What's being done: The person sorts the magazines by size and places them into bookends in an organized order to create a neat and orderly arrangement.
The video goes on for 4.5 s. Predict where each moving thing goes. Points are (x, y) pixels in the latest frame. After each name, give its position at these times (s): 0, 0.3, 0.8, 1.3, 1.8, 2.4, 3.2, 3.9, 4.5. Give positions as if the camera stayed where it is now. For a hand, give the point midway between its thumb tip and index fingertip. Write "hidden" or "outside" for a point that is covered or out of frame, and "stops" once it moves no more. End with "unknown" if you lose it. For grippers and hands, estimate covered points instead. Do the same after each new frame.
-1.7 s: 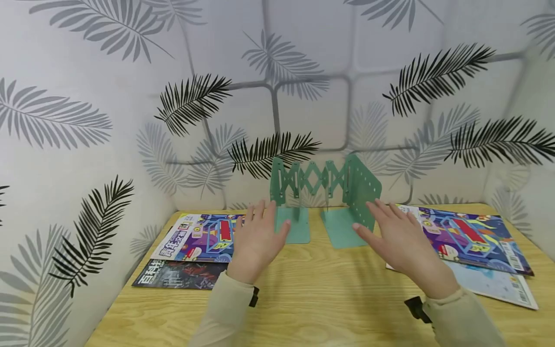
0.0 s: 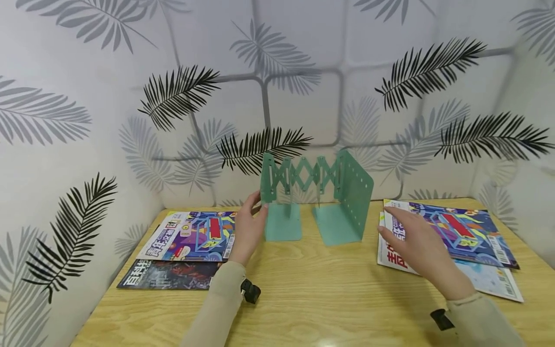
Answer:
right hand: (374, 215) (380, 219) (388, 224) (400, 230) (405, 236) (406, 240) (408, 234) (413, 240) (419, 239)

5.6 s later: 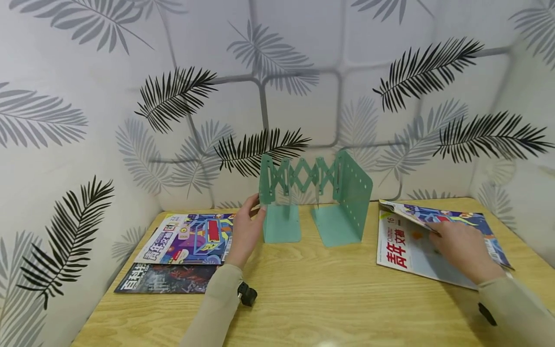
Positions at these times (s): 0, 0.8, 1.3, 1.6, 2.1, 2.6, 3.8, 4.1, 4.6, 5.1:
purple magazine with yellow back cover: (447, 220) (438, 216) (427, 201) (429, 192) (433, 196) (434, 197) (432, 203) (432, 204) (429, 208) (429, 214)
right hand: (416, 227) (419, 220) (431, 210) (437, 204) (436, 208) (437, 208) (434, 212) (434, 215) (435, 218) (436, 226)

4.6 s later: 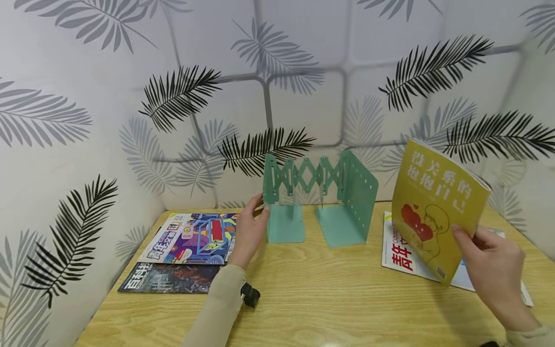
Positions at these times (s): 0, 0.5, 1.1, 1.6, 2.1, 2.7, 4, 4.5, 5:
purple magazine with yellow back cover: (436, 209) (436, 215) (433, 224) (419, 229) (402, 231) (391, 224) (366, 206) (359, 202) (353, 198)
right hand: (442, 220) (443, 228) (440, 237) (428, 244) (413, 243) (400, 236) (373, 214) (367, 211) (361, 206)

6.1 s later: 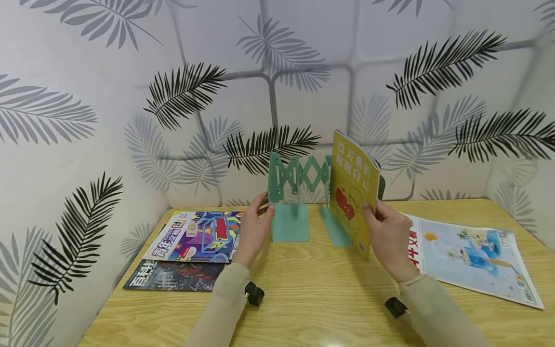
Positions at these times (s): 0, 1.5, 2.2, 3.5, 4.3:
purple magazine with yellow back cover: (353, 192) (342, 184) (340, 181) (336, 182) (337, 189)
right hand: (359, 199) (345, 194) (340, 192) (334, 195) (342, 211)

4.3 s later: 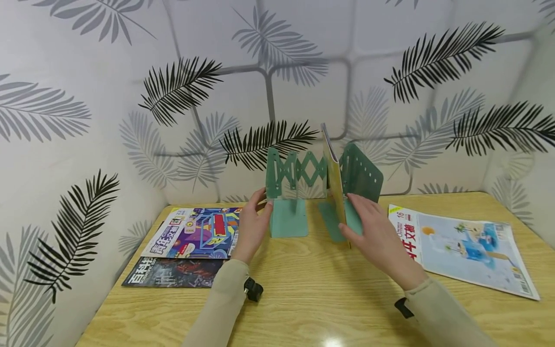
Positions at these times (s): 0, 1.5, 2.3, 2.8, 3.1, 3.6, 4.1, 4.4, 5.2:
right hand: (340, 207) (388, 230) (408, 242) (417, 250) (416, 252) (415, 252) (415, 248) (418, 248) (423, 249)

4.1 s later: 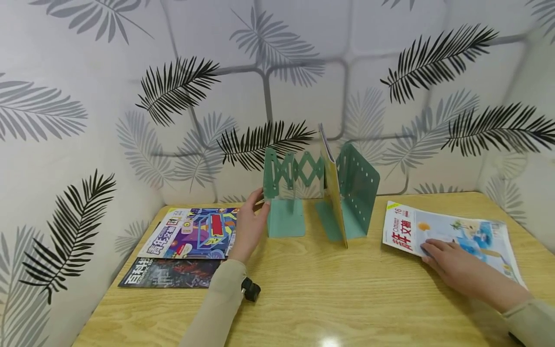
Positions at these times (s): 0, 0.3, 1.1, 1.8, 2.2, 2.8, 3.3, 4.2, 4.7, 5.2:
white and blue magazine with red title: (451, 238) (452, 237) (454, 236) (456, 231) (458, 230) (458, 226) (452, 222) (440, 206) (442, 204) (444, 209)
right hand: (411, 247) (414, 247) (419, 248) (419, 241) (422, 240) (427, 228) (429, 224) (439, 220) stops

